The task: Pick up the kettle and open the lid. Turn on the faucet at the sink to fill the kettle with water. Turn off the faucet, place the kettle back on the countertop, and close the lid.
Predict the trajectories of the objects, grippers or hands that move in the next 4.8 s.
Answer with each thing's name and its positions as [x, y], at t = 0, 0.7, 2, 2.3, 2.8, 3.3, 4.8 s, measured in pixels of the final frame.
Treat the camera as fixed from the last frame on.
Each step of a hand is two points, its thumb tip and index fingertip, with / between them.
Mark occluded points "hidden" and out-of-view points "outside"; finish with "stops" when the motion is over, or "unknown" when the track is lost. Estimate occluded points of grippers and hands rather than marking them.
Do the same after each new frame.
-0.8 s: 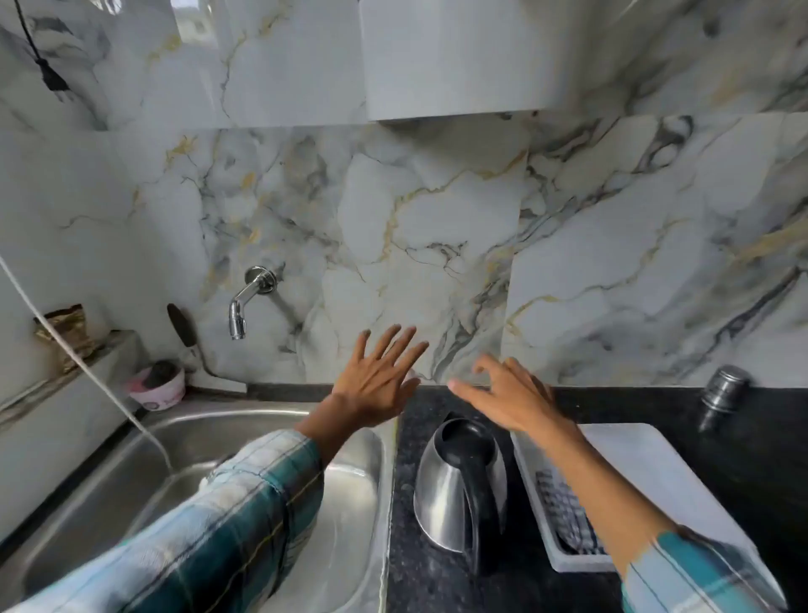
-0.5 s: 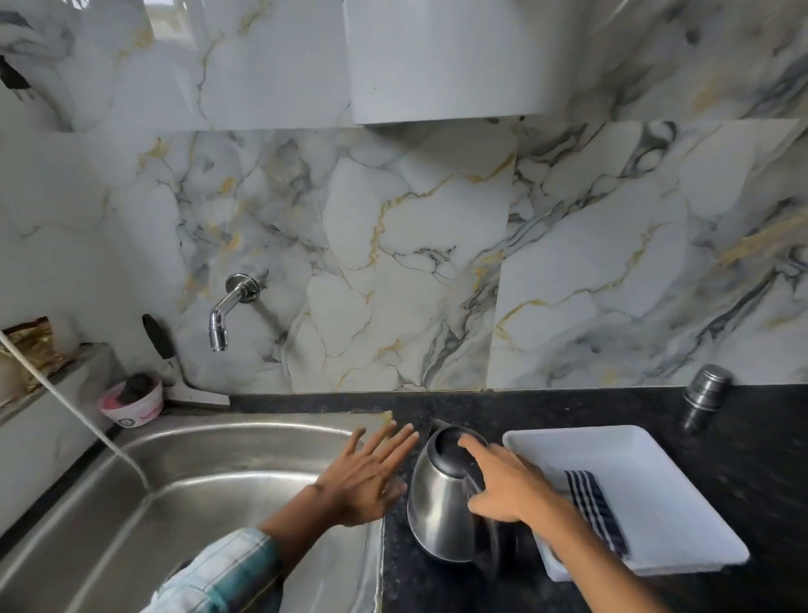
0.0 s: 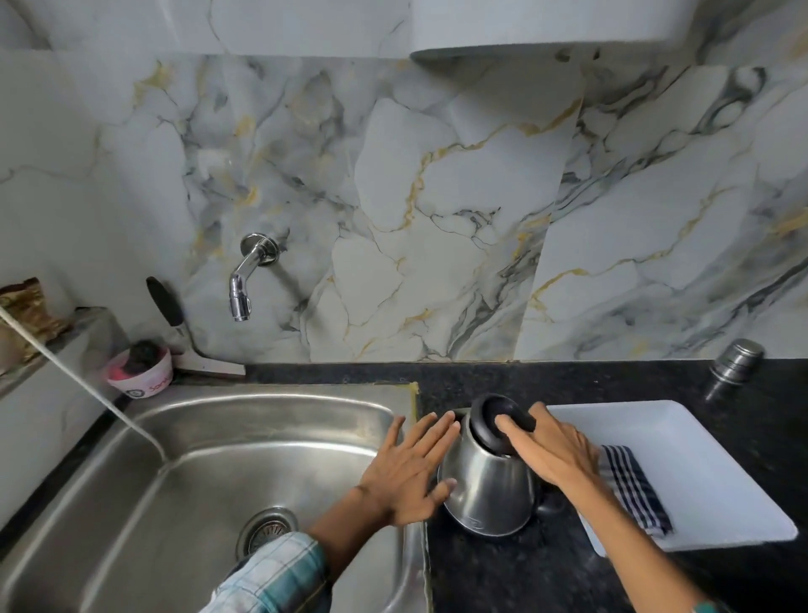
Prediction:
stainless steel kettle with black lid and handle: [490, 473] [299, 417] [247, 402] [249, 402] [253, 403] [248, 397] [520, 469]
left hand: [455, 477]/[455, 421] [259, 306]/[234, 307] [243, 311]/[253, 307] [241, 308]/[254, 306] [240, 303]/[255, 307] [256, 296]/[238, 312] [540, 479]/[485, 410]
right hand: [500, 414]/[526, 424] [328, 348]/[342, 352] [279, 317]/[298, 329] [285, 321]/[302, 333] [290, 326]/[304, 335] [284, 325]/[302, 337] [641, 479]/[661, 473]

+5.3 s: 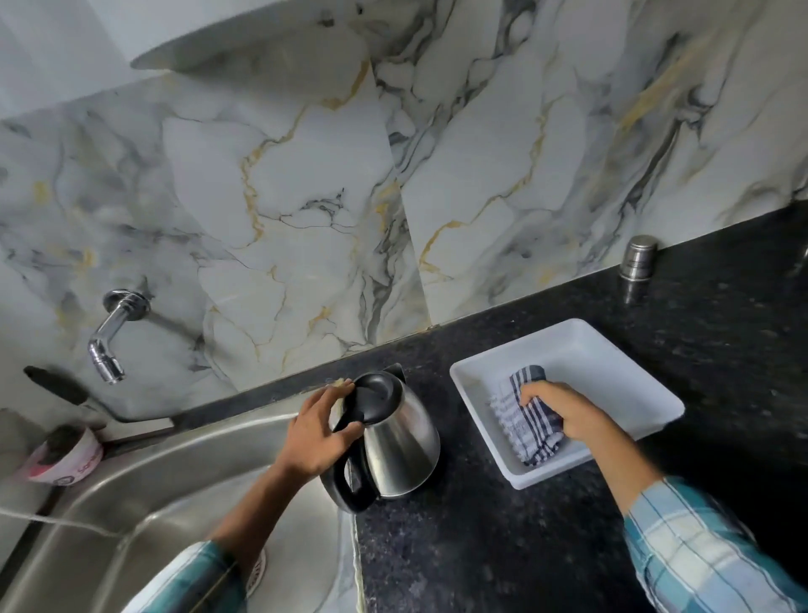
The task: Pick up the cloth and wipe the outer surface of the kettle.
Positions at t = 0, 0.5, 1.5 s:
dark blue and white checked cloth: [529, 416] [416, 405] [426, 409]
left hand: [367, 421]/[354, 386] [369, 401]/[362, 381] [365, 395]/[351, 380]
right hand: [521, 402]/[523, 405] [411, 418]/[415, 383] [420, 389]/[413, 385]

